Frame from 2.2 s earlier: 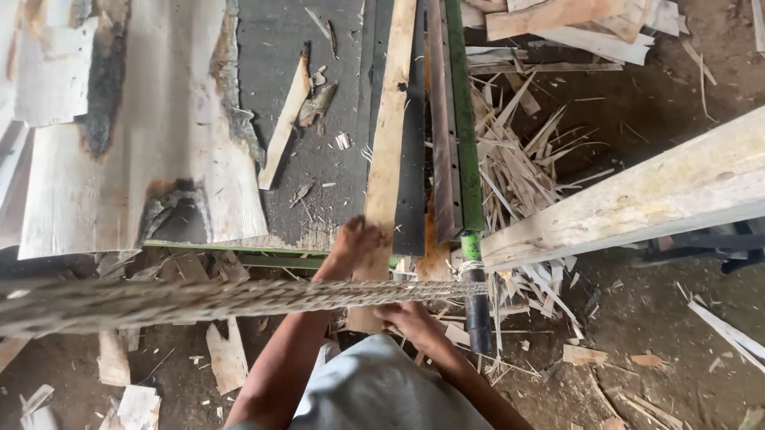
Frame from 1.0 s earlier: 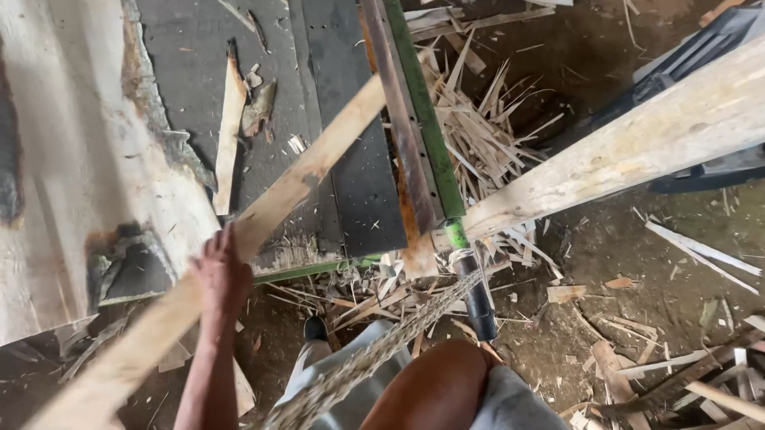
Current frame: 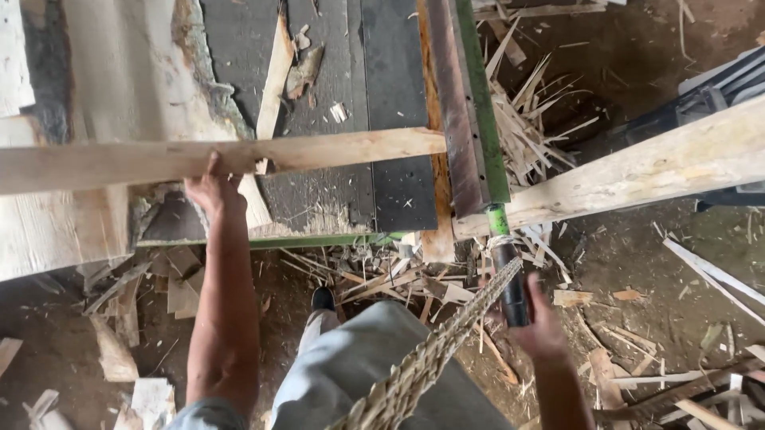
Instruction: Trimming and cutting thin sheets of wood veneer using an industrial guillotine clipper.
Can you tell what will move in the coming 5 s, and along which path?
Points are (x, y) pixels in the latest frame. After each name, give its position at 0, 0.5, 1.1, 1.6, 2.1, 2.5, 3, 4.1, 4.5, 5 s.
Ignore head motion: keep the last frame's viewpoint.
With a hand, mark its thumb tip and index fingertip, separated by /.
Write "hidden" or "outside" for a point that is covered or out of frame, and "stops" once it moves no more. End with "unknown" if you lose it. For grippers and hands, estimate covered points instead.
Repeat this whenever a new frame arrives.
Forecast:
pale veneer strip with dark knot: (215, 159) (221, 160) (175, 182) (164, 259) outside hidden hidden hidden hidden hidden
orange-stained veneer strip: (439, 173) (439, 173) (439, 173) (439, 173) (439, 173) (439, 173) (439, 173) (543, 82) outside (610, 151)
green guillotine blade arm with handle: (471, 113) (485, 111) (467, 108) (452, 77) stops
left hand: (213, 156)/(196, 156) (219, 155)/(207, 153) (219, 180)/(220, 176) (229, 265)/(225, 256) outside (142, 364)/(142, 356) (338, 263)/(334, 250) (331, 289)/(325, 281) (386, 189)/(383, 174) (574, 69)/(529, 86)
right hand: (517, 286)/(498, 273) (509, 286)/(514, 274) (495, 267)/(487, 268) (435, 266)/(441, 250) (132, 392)/(131, 339) (253, 367)/(250, 347) (412, 282)/(419, 276) (460, 234)/(457, 226) (553, 208)/(539, 231) (550, 217)/(546, 215)

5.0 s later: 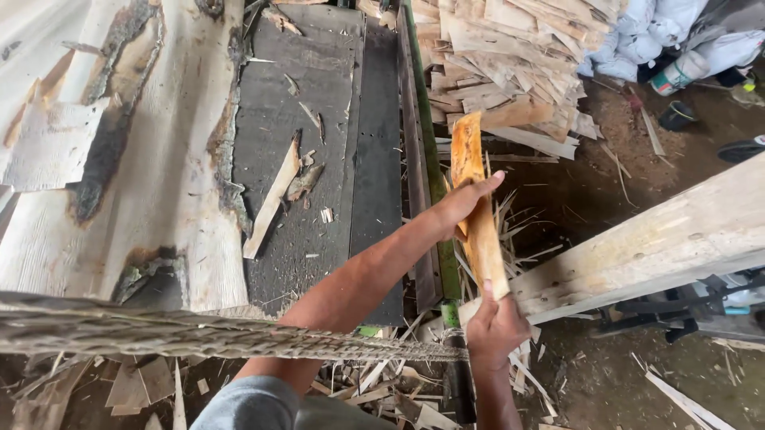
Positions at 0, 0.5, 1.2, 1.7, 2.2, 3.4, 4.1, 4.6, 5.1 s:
orange-stained veneer strip: (473, 197) (456, 186) (342, 175) (349, 195) (359, 204) (389, 212) (391, 200) (377, 196) (383, 186)
green guillotine blade arm with handle: (430, 179) (430, 179) (430, 179) (432, 178) (437, 183) (427, 190) (422, 191) (416, 198) (420, 206)
left hand: (501, 175)/(479, 187) (452, 196)/(448, 160) (340, 263)/(342, 246) (346, 301)/(345, 270) (342, 368)/(339, 325) (387, 332)/(377, 303) (391, 329)/(380, 297) (376, 293)/(369, 266) (378, 251)/(373, 225)
right hand: (495, 286)/(493, 284) (460, 276)/(457, 259) (467, 302)/(469, 284) (449, 367)/(453, 338) (453, 365)/(457, 339) (447, 349)/(448, 327) (426, 359)/(432, 338) (432, 359)/(439, 330) (427, 347)/(444, 317)

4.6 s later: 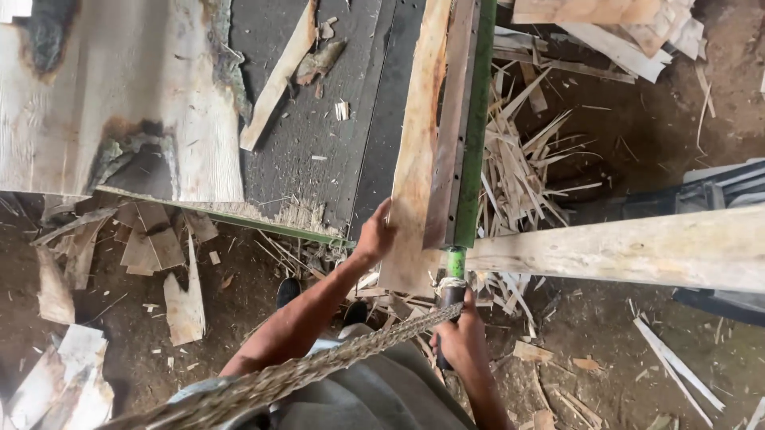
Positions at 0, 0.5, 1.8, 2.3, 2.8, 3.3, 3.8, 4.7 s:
orange-stained veneer strip: (420, 125) (429, 110) (429, 127) (425, 111) (424, 125) (413, 132) (380, 146) (361, 153)
green guillotine blade arm with handle: (464, 131) (464, 141) (455, 158) (466, 136) (463, 137) (477, 127) (458, 136) (483, 132)
left hand: (393, 230)/(392, 199) (404, 183)/(406, 152) (416, 188)/(404, 156) (400, 205)/(392, 178) (389, 221)/(385, 203) (376, 235)/(376, 214) (329, 271)/(328, 249) (305, 271)/(308, 256)
right hand: (438, 317)/(453, 288) (435, 301)/(461, 274) (424, 305)/(440, 282) (429, 306)/(447, 283) (419, 297)/(434, 281) (441, 306)/(452, 290) (419, 298)/(430, 292) (449, 299)/(453, 305)

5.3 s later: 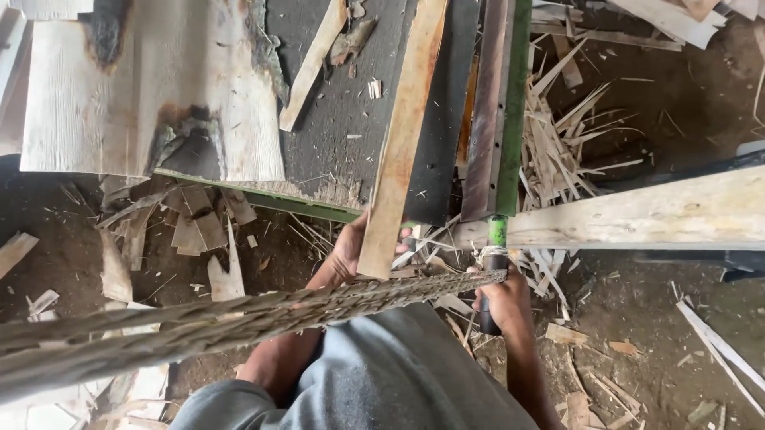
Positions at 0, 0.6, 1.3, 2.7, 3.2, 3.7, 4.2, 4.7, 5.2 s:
orange-stained veneer strip: (406, 119) (426, 124) (444, 97) (450, 101) (440, 100) (428, 137) (421, 147) (415, 123) (414, 86)
green guillotine blade arm with handle: (500, 119) (496, 130) (493, 112) (488, 122) (479, 121) (492, 43) stops
left hand: (369, 203)/(405, 212) (404, 231)/(404, 212) (422, 208)/(416, 167) (428, 196)/(419, 158) (419, 200)/(410, 162) (405, 243)/(408, 232) (404, 247)/(403, 251) (399, 235)/(397, 238) (385, 231)/(387, 233)
right hand: (475, 271)/(477, 269) (476, 272)/(480, 263) (476, 287)/(487, 265) (453, 279)/(461, 265) (459, 278)/(476, 263) (448, 255)/(440, 248) (423, 225)/(421, 223) (431, 273)/(424, 277) (419, 296)/(417, 283)

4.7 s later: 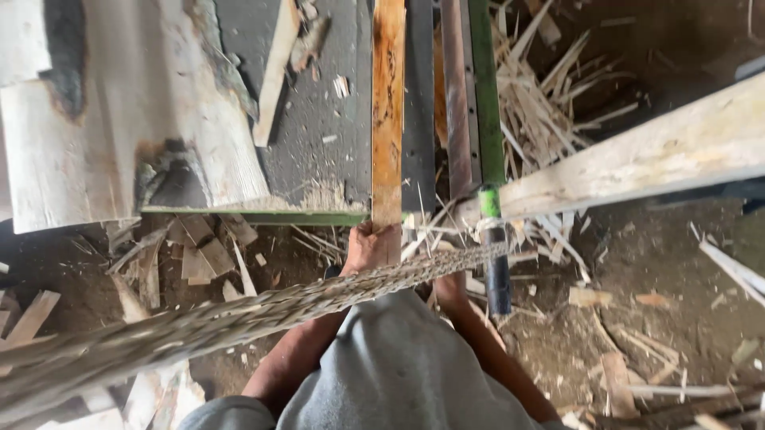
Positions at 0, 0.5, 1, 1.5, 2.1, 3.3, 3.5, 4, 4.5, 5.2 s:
orange-stained veneer strip: (387, 113) (381, 77) (357, 111) (247, 139) (116, 141) (205, 118) (206, 118) (274, 76) (366, 81) (393, 99)
green guillotine blade arm with handle: (472, 102) (472, 102) (472, 102) (472, 102) (472, 102) (472, 102) (472, 102) (472, 102) (472, 102) (437, 65)
left hand: (392, 227)/(391, 230) (379, 226)/(382, 227) (356, 173)/(361, 164) (182, 153)/(184, 134) outside (215, 172)/(223, 170) (230, 173)/(242, 171) (272, 122)/(283, 120) (368, 231)/(372, 215) (396, 247)/(395, 219)
right hand: (433, 259)/(426, 263) (424, 283)/(421, 271) (395, 315)/(391, 307) (396, 291)/(392, 289) (348, 276)/(346, 264) (328, 296)/(322, 288) (326, 295)/(321, 284) (320, 282)/(307, 268) (371, 256)/(351, 259) (475, 279)/(489, 233)

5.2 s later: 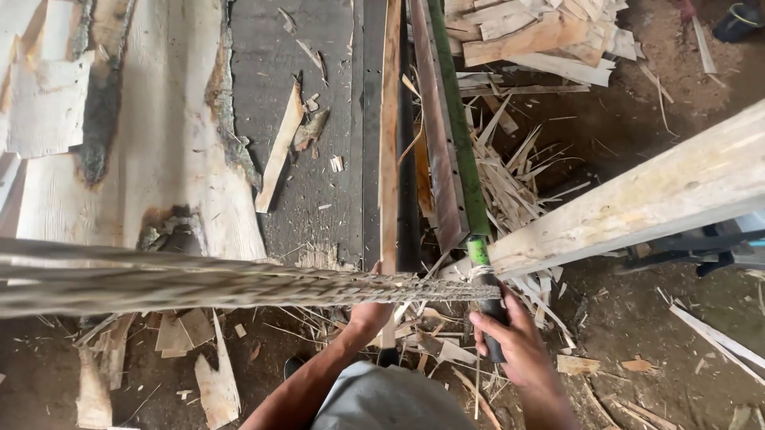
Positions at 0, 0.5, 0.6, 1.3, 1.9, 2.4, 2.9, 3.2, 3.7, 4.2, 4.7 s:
orange-stained veneer strip: (390, 161) (397, 156) (393, 154) (401, 155) (404, 168) (404, 170) (372, 179) (346, 158) (251, 146) outside hidden
green guillotine blade arm with handle: (448, 137) (436, 130) (431, 134) (431, 156) (429, 171) (437, 173) (420, 174) (413, 151) (391, 110) hidden hidden
left hand: (392, 296)/(391, 268) (395, 264)/(388, 238) (390, 260)/(385, 236) (400, 229)/(393, 207) (402, 223)/(394, 199) (404, 224)/(395, 199) (366, 235)/(362, 209) (329, 269)/(332, 258) (248, 298)/(245, 296) outside (46, 390)/(61, 392)
right hand: (474, 318)/(482, 277) (454, 310)/(466, 277) (452, 308)/(466, 273) (446, 308)/(466, 278) (446, 309)/(466, 275) (475, 298)/(473, 291) (430, 303)/(444, 274) (427, 303)/(446, 277) (346, 326)/(343, 309) (245, 382)/(245, 371) (205, 381)/(211, 368)

